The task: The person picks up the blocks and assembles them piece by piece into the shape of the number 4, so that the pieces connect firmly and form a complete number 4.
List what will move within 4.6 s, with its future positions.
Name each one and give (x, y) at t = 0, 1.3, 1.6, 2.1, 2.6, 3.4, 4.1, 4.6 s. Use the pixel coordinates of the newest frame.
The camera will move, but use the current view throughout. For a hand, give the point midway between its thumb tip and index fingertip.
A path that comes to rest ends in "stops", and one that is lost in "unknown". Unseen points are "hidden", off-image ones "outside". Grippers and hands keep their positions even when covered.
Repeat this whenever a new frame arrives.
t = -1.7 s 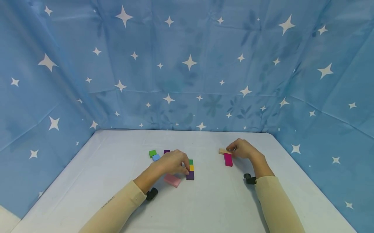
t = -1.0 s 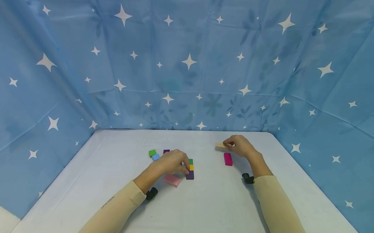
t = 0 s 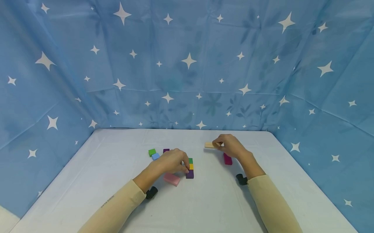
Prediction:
natural wood rectangular block: (211, 146) (194, 152) (194, 153) (194, 154) (192, 155) stops
right hand: (218, 147) (201, 152) (201, 154) (200, 154) (199, 155) (197, 157) stops

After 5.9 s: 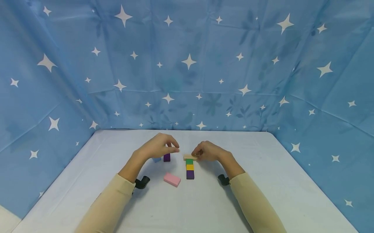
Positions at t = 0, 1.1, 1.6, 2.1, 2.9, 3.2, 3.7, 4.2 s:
left hand: (181, 151) (172, 149) (171, 153) (169, 156) (172, 158) stops

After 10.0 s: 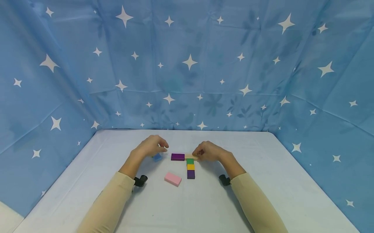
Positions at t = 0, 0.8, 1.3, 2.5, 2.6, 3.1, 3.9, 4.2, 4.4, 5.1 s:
small light blue block: (157, 157) (157, 158) (158, 158) (161, 158) (162, 156) (168, 152) stops
left hand: (169, 150) (164, 155) (163, 156) (165, 157) (166, 156) (172, 151) stops

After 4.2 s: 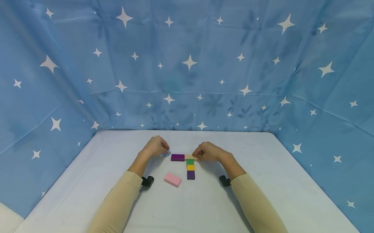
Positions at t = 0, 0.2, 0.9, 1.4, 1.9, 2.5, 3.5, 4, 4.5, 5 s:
left hand: (171, 152) (171, 151) (172, 151) (172, 151) (173, 151) (173, 152) (174, 152) (173, 152) (174, 150) (179, 148)

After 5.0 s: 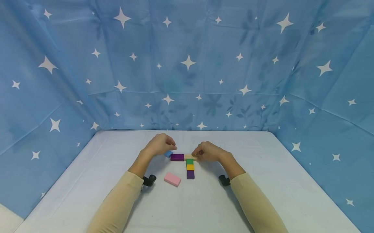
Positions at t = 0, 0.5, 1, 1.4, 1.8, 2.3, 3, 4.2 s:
light pink rectangular block: (172, 180) (172, 180) (172, 180) (173, 180) (173, 181) (175, 179) (175, 174) (175, 173)
left hand: (179, 148) (181, 156) (177, 176) (175, 179) (175, 180) (177, 179) (177, 176) (177, 175)

